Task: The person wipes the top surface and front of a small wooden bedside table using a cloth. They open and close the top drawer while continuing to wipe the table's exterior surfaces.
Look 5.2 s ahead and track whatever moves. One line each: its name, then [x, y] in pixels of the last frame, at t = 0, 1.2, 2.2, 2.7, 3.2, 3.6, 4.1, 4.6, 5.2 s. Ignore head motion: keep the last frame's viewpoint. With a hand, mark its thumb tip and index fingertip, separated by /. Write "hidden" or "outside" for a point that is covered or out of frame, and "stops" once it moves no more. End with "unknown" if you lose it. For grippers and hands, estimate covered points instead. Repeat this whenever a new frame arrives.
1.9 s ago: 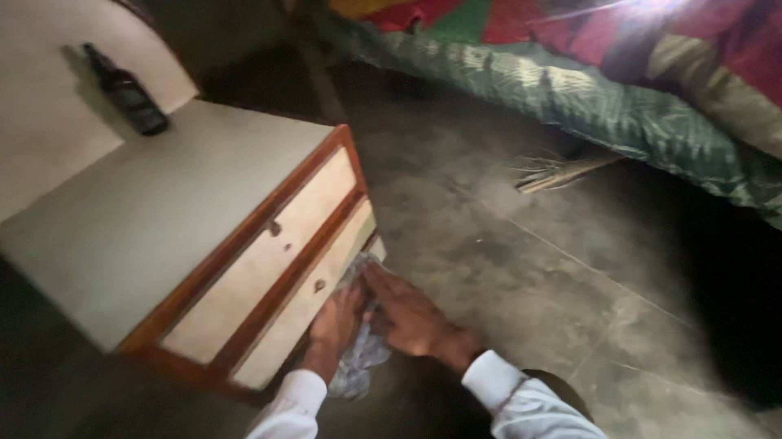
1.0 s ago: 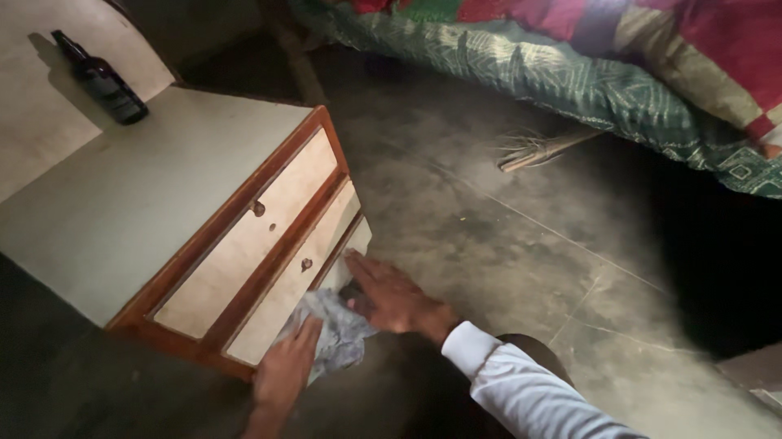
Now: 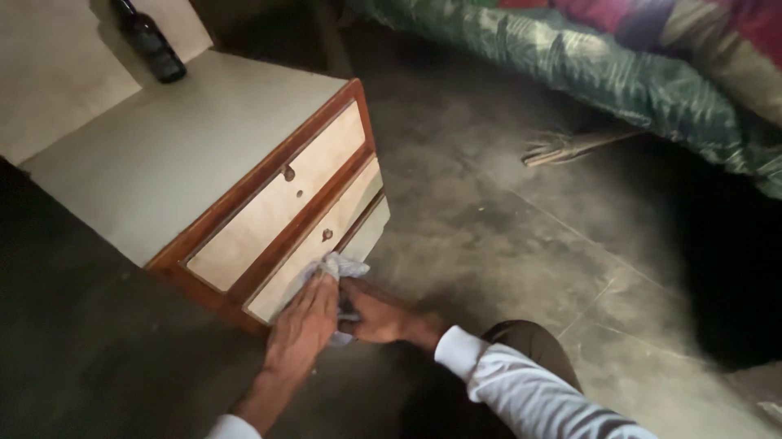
pale floral cleaning cloth: [330, 290] [284, 213] [249, 213] [246, 216] [237, 220] [240, 226] [261, 208] [248, 215] [258, 203]
left hand: [325, 300]/[322, 281] [244, 227]/[227, 189] [205, 123]/[218, 131] [212, 132]/[208, 132] [208, 148]/[197, 138] [206, 148]/[202, 145] [205, 140]/[207, 141] [205, 141]/[191, 132] [210, 135]/[202, 129]
right hand: [339, 327]/[335, 277] [258, 199]/[285, 153] [217, 188]/[209, 137] [197, 176]/[202, 128] [201, 197]/[197, 141] [210, 192]/[200, 143] [204, 177]/[202, 132] [210, 193]/[200, 138] [211, 170]/[204, 124]

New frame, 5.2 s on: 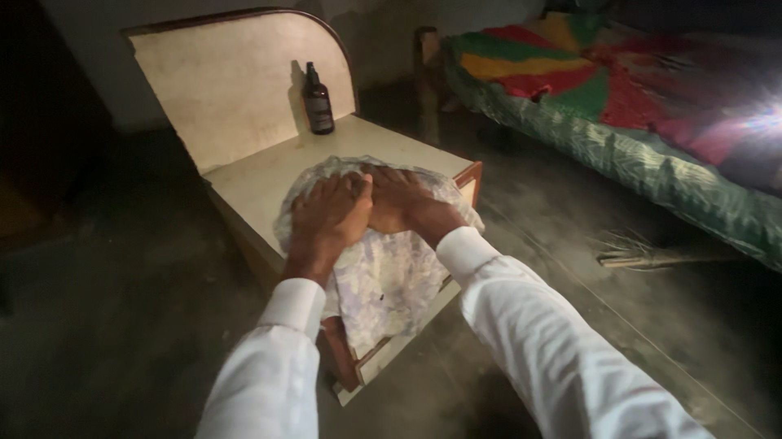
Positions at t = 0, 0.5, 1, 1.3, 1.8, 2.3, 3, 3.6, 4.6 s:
pale floral cleaning cloth: [379, 244] [368, 246] [382, 232] [392, 217] [371, 258] [363, 231] [370, 237] [396, 208] [355, 222]
left hand: [368, 185]/[353, 178] [371, 187]/[347, 175] [369, 169]/[359, 176] [371, 161]/[360, 170] [346, 210]/[326, 192] [340, 175]/[339, 163] [344, 198]/[332, 198] [368, 151]/[361, 163] [310, 167]/[303, 170]
right hand: [353, 210]/[352, 174] [355, 221]/[350, 180] [360, 206]/[356, 164] [360, 189]/[356, 156] [339, 237]/[331, 192] [323, 204]/[320, 170] [349, 223]/[335, 181] [369, 182]/[363, 146] [312, 192]/[312, 158]

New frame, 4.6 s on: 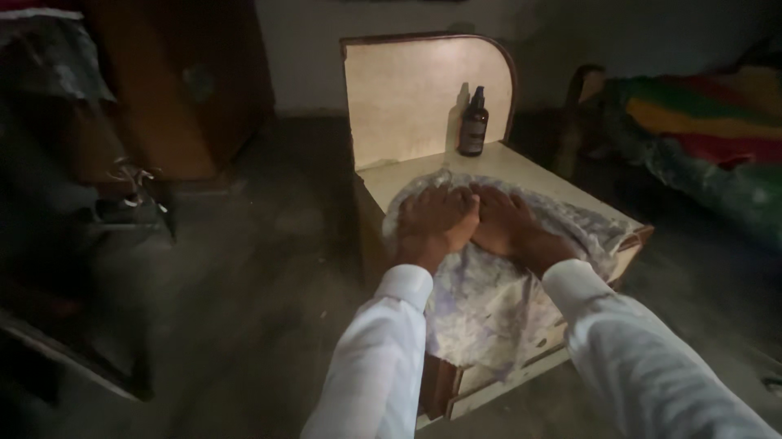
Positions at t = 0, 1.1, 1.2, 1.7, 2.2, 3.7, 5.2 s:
pale floral cleaning cloth: [495, 266] [497, 263] [500, 268] [542, 266] [534, 267] [461, 282] [506, 376]
left hand: [473, 203]/[459, 202] [485, 212]/[462, 211] [490, 216]/[464, 217] [556, 205]/[525, 208] [558, 217]/[527, 212] [435, 228]/[413, 211] [557, 264]/[541, 230]
right hand: [459, 224]/[463, 190] [460, 240]/[459, 204] [465, 245]/[460, 210] [515, 234]/[513, 204] [510, 258]/[512, 214] [421, 249]/[423, 217] [491, 416]/[495, 376]

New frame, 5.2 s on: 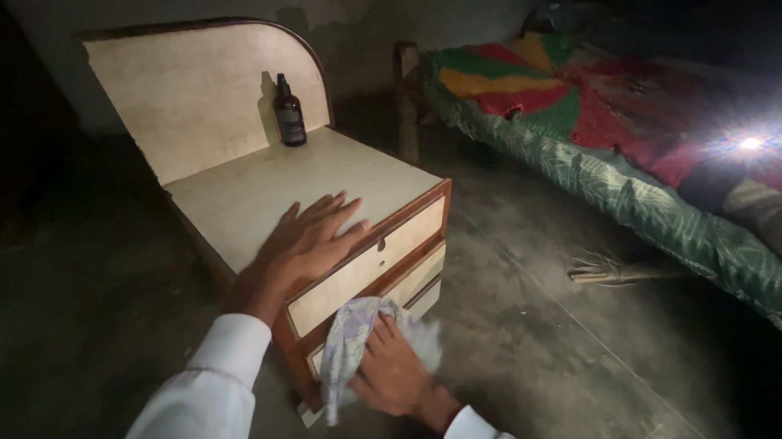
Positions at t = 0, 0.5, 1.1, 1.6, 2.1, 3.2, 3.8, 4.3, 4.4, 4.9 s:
pale floral cleaning cloth: [367, 341] [415, 296] [399, 336] [369, 360] [375, 369] [374, 363] [379, 358] [383, 356] [382, 366] [382, 359]
left hand: [366, 227]/[355, 197] [364, 221]/[355, 198] [348, 221]/[337, 201] stops
right hand: [360, 384]/[357, 345] [397, 308]/[407, 269] [420, 316]/[432, 279] [362, 379]/[371, 332] [385, 332]/[402, 306] [394, 326]/[394, 308] [392, 313]/[392, 303] [396, 307]/[412, 289] [395, 308]/[406, 293] [390, 312]/[393, 300]

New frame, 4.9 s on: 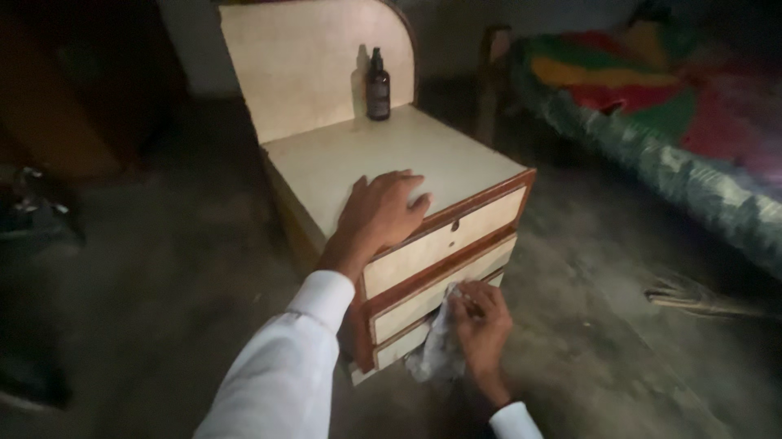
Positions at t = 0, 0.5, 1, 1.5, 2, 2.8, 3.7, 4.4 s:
pale floral cleaning cloth: [441, 339] [438, 340] [436, 340] [433, 342] [450, 286] [437, 305] [452, 292] [444, 293]
right hand: [455, 296]/[460, 284] [458, 294]/[460, 287] [458, 298]/[458, 290] [465, 285]/[465, 277] [460, 238]/[464, 227] [470, 244]/[467, 239] [461, 235]/[462, 223] [459, 237]/[457, 225]

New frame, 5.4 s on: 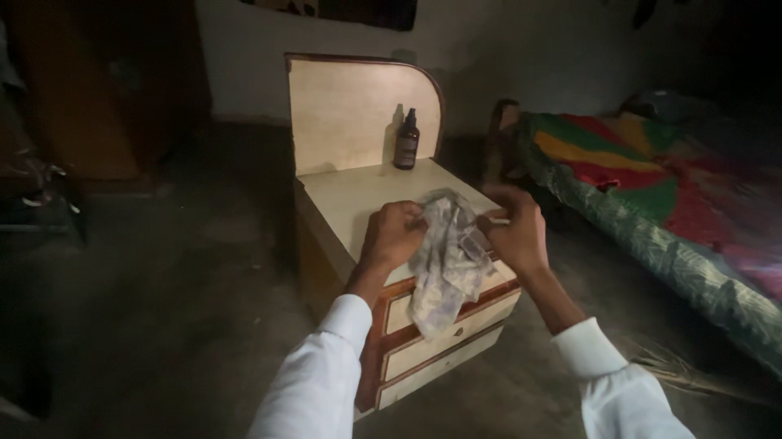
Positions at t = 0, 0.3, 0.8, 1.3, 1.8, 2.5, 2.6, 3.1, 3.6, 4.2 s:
pale floral cleaning cloth: [447, 259] [432, 257] [446, 243] [434, 240] [441, 216] [423, 221] [425, 220] [438, 224] [434, 218] [430, 223]
left hand: [427, 222]/[421, 211] [400, 221]/[390, 183] [467, 237]/[442, 202] [425, 243]/[403, 213] [411, 207]/[387, 186] [408, 217]/[383, 194] [408, 216]/[383, 192] [412, 211]/[389, 184] [414, 211]/[386, 186] [414, 219]/[387, 189]
right hand: [478, 223]/[486, 190] [438, 228]/[440, 199] [480, 232]/[478, 209] [430, 232]/[443, 204] [412, 209]/[420, 190] [412, 220]/[420, 195] [414, 218]/[421, 196] [415, 227]/[410, 213] [418, 228]/[415, 215] [417, 226]/[417, 196]

